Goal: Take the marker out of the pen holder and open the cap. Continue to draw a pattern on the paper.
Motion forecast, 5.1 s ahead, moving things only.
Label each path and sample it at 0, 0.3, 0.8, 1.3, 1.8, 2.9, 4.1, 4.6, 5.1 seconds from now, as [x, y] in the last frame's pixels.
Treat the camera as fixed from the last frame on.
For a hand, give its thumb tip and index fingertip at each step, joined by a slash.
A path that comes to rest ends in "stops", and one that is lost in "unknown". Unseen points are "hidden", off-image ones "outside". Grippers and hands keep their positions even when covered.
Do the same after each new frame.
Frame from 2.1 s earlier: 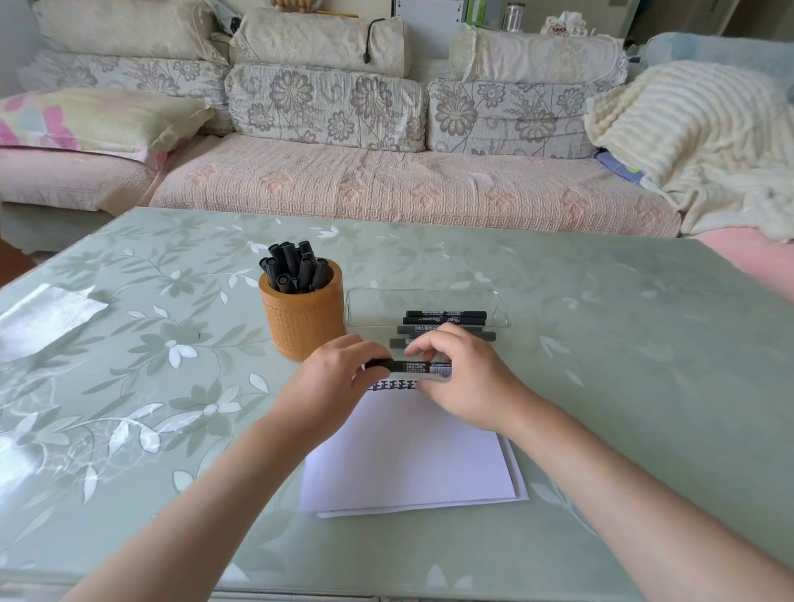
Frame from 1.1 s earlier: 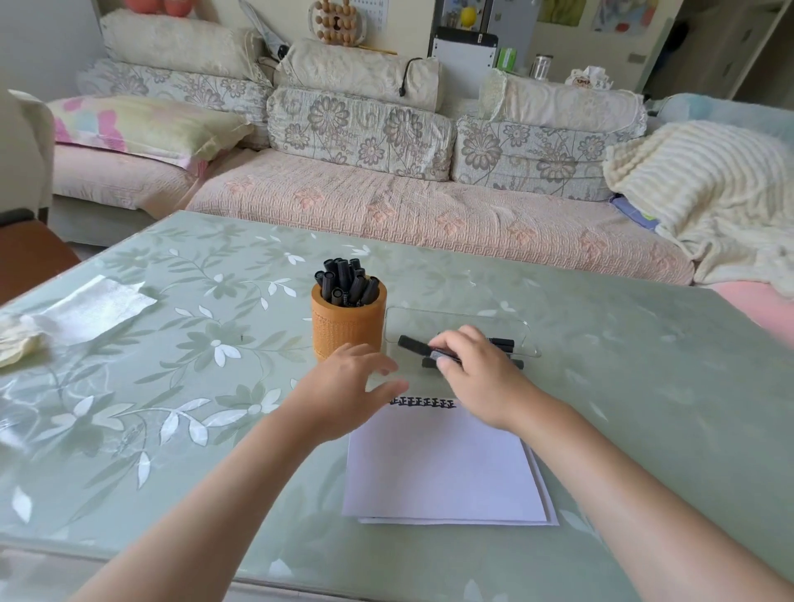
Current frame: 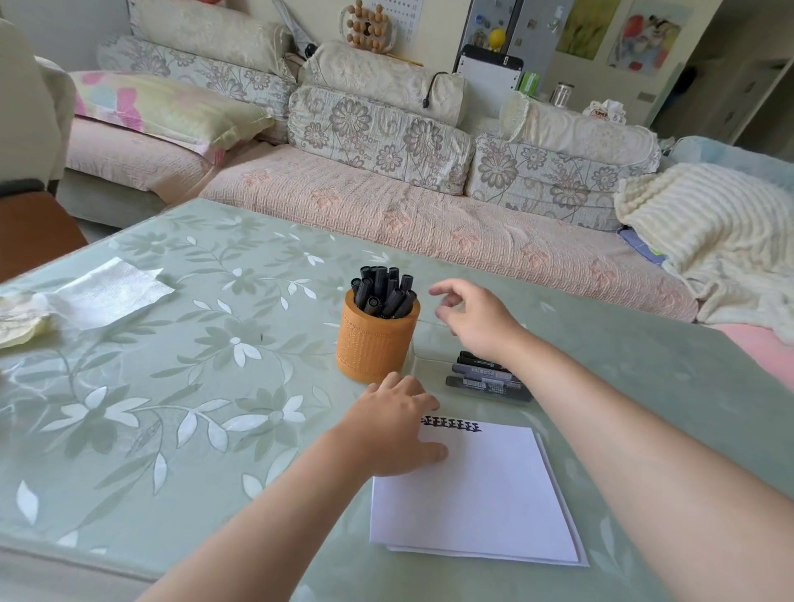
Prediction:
black marker: [486, 371] [486, 371] [476, 362] [481, 348] [467, 387] [475, 407] [538, 409] [521, 423] [519, 428]
black marker cap: hidden hidden [450, 357] [470, 346] [453, 385] [486, 404] hidden [439, 405] [439, 405]
left hand: [451, 445]/[441, 395] [454, 448]/[445, 399] [453, 447]/[446, 401] [445, 410]/[440, 371] [446, 390]/[453, 377] [488, 406]/[476, 408] [487, 444]/[481, 446] [489, 476]/[486, 458] [488, 474]/[481, 453]
right hand: [437, 306]/[427, 293] [481, 361]/[472, 363] [456, 364]/[456, 360] [505, 361]/[505, 350] [509, 405]/[516, 396] [496, 405]/[493, 414] [515, 411]/[520, 402] [496, 423]/[517, 427] [497, 426]/[520, 431]

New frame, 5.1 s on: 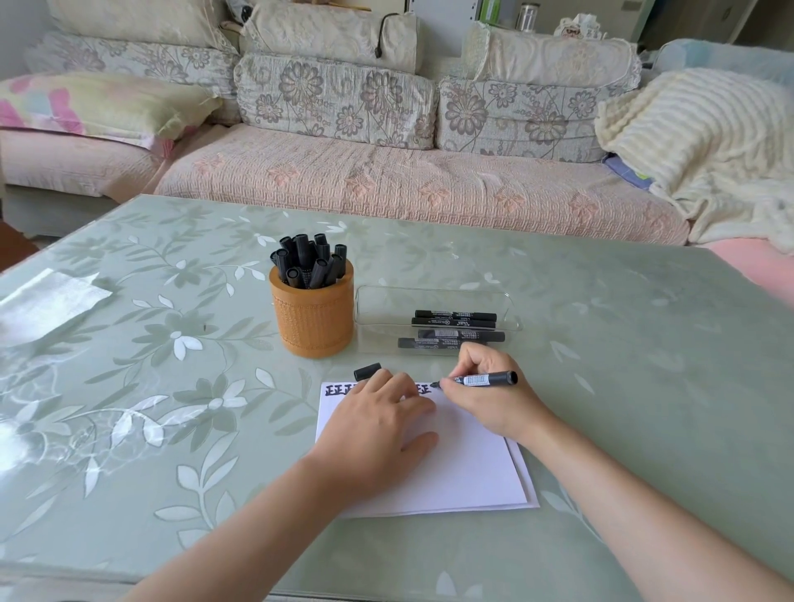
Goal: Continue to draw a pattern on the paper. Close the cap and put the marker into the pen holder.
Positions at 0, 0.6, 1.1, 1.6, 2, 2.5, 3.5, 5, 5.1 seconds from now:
black marker: [480, 380] [482, 381] [483, 382] [481, 359] [443, 378] [457, 349] [403, 359] [339, 243] [335, 253]
black marker cap: [367, 371] [367, 371] [367, 371] [367, 371] [375, 369] [378, 347] [373, 358] hidden hidden
left hand: [433, 432]/[430, 412] [433, 431]/[430, 408] [434, 431]/[431, 409] [420, 407]/[428, 386] [370, 356]/[373, 349] [381, 347]/[382, 344] [375, 354]/[377, 358] [296, 264]/[285, 224] [296, 263]/[284, 223]
right hand: [446, 382]/[467, 384] [449, 384]/[468, 384] [445, 388]/[466, 387] [446, 362]/[451, 356] [453, 361]/[414, 348] [453, 353]/[444, 337] [404, 362]/[407, 363] [340, 249]/[338, 220] [337, 259]/[332, 236]

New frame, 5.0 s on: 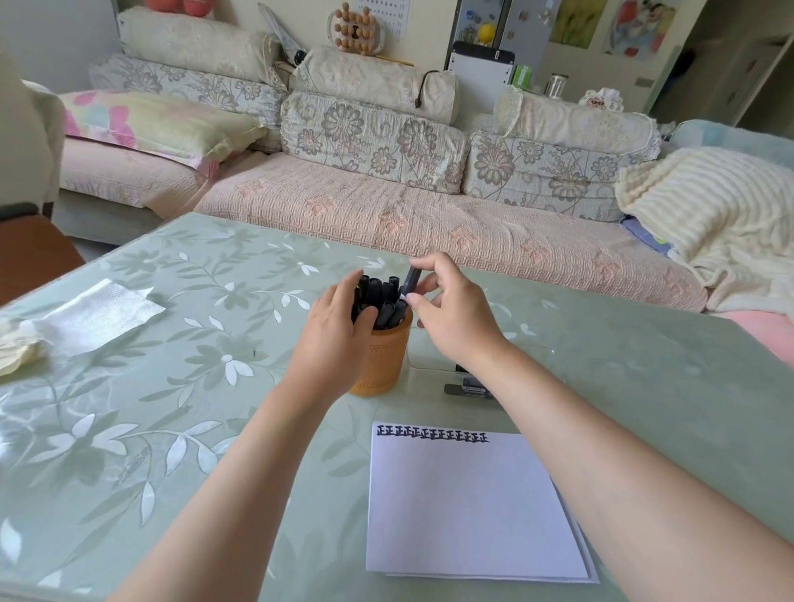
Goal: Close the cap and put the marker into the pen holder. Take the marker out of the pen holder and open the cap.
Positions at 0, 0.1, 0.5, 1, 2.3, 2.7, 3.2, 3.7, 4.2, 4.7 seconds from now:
black marker: [481, 384] [481, 384] [481, 384] [481, 384] [484, 381] [474, 400] [503, 398] [479, 410] stops
left hand: [367, 304]/[360, 265] [367, 304]/[358, 264] [375, 308]/[362, 271] [465, 418]/[461, 395] [458, 400]/[450, 359] [456, 398]/[463, 392] [514, 436]/[499, 439] [479, 417]/[491, 402] [481, 409]/[484, 411] [485, 407]/[484, 409]
right hand: [409, 294]/[410, 266] [403, 303]/[401, 280] [424, 326]/[401, 286] [501, 364]/[482, 364] [479, 385]/[483, 379] [511, 423]/[500, 407] [528, 374]/[512, 375] [498, 411]/[480, 417] [501, 417]/[493, 412] [500, 409]/[493, 413]

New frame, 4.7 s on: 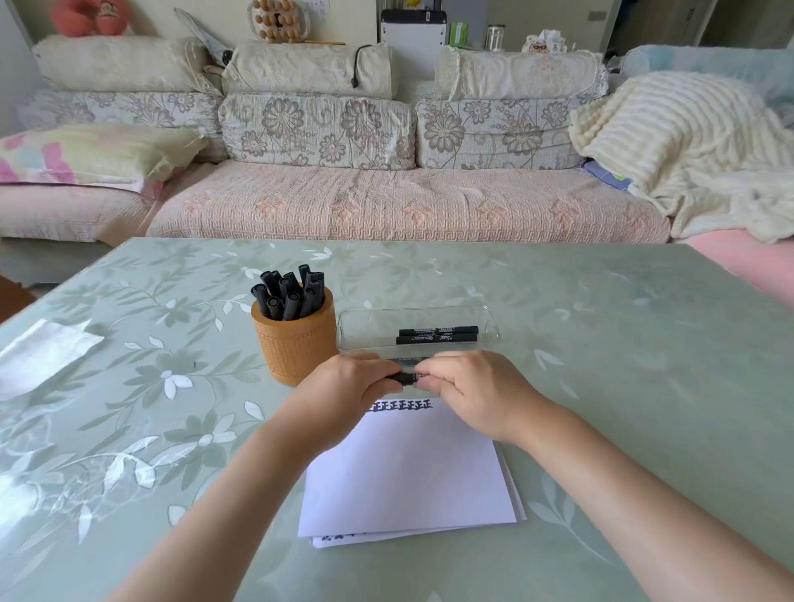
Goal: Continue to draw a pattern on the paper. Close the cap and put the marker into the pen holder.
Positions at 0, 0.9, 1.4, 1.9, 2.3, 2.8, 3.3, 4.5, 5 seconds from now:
black marker: [413, 377] [446, 364] [462, 364] [477, 382] [473, 391] [471, 394] [472, 394] hidden [436, 365]
black marker cap: [397, 377] [353, 381] [350, 387] [347, 393] [347, 393] [347, 393] [347, 393] [353, 391] [356, 367]
left hand: [399, 376]/[404, 378] [353, 374]/[360, 367] [396, 391]/[397, 390] [428, 461]/[428, 433] [427, 457]/[425, 427] [425, 458]/[425, 426] [424, 457]/[425, 426] [348, 379]/[352, 382] [357, 369]/[358, 363]
right hand: [417, 375]/[415, 380] [454, 365]/[432, 342] [470, 378]/[430, 347] [443, 390]/[450, 389] [438, 398]/[458, 398] [441, 399]/[458, 399] [440, 401]/[457, 399] [439, 378]/[400, 363] [438, 371]/[424, 357]

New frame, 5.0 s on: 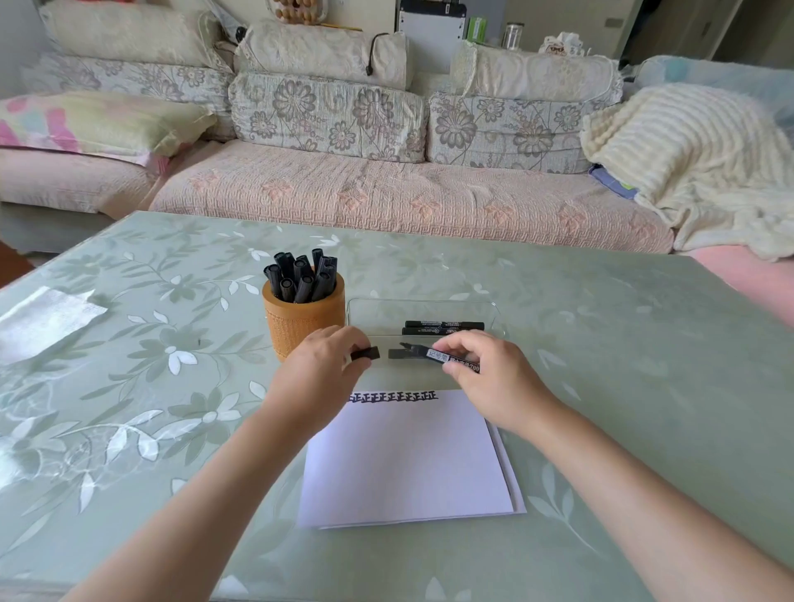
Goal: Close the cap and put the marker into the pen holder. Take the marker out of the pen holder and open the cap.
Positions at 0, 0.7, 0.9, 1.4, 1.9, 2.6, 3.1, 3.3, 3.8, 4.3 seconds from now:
black marker: [444, 357] [415, 372] [408, 370] [379, 350] [352, 252] [333, 275] stops
black marker: [412, 354] [412, 354] [412, 354] [412, 354] [412, 354] [412, 354] [412, 354] [412, 354] [396, 327] [373, 360]
black marker cap: [366, 354] [382, 372] [378, 371] [350, 347] hidden hidden hidden hidden hidden hidden
black marker cap: hidden hidden hidden hidden hidden hidden hidden hidden [371, 331] [336, 356]
left hand: [367, 355]/[368, 350] [387, 370]/[391, 370] [378, 368]/[382, 370] [356, 349]/[360, 346] [359, 405]/[353, 363] [365, 416]/[362, 372] [396, 420]/[390, 375] [397, 420]/[392, 377] [379, 379]/[371, 349] [346, 364]/[351, 353]
right hand: [446, 363]/[434, 349] [419, 389]/[413, 372] [402, 379]/[404, 370] [380, 351]/[367, 340] [350, 250]/[348, 244] [352, 290]/[335, 245] [416, 324]/[429, 348] [413, 324]/[431, 358] [396, 322]/[399, 326] [381, 372]/[371, 350]

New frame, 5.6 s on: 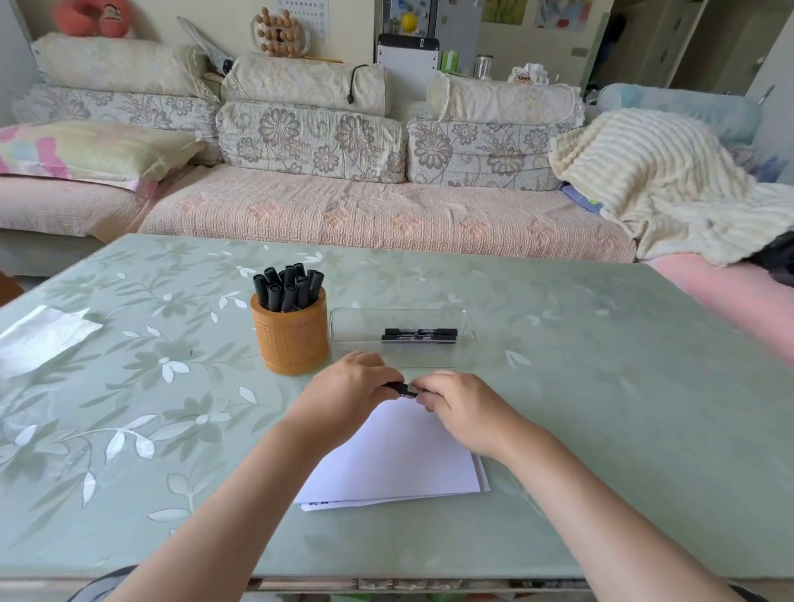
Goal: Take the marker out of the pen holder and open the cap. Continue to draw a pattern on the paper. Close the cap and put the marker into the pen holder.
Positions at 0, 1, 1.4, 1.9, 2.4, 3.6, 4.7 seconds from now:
black marker: [409, 391] [407, 378] [406, 374] [428, 378] [433, 350] [457, 385] [458, 388]
black marker cap: [395, 387] [388, 373] [389, 369] [355, 362] [342, 380] [334, 380] [334, 380]
left hand: [398, 387]/[405, 383] [389, 371]/[390, 374] [391, 367]/[390, 372] [359, 361]/[361, 364] [345, 363]/[342, 363] [415, 433]/[411, 410] [412, 431]/[408, 409]
right hand: [421, 391]/[409, 397] [416, 380]/[405, 370] [412, 372]/[406, 371] [430, 372]/[427, 382] [449, 357]/[414, 353] [424, 389]/[436, 390] [426, 391]/[439, 393]

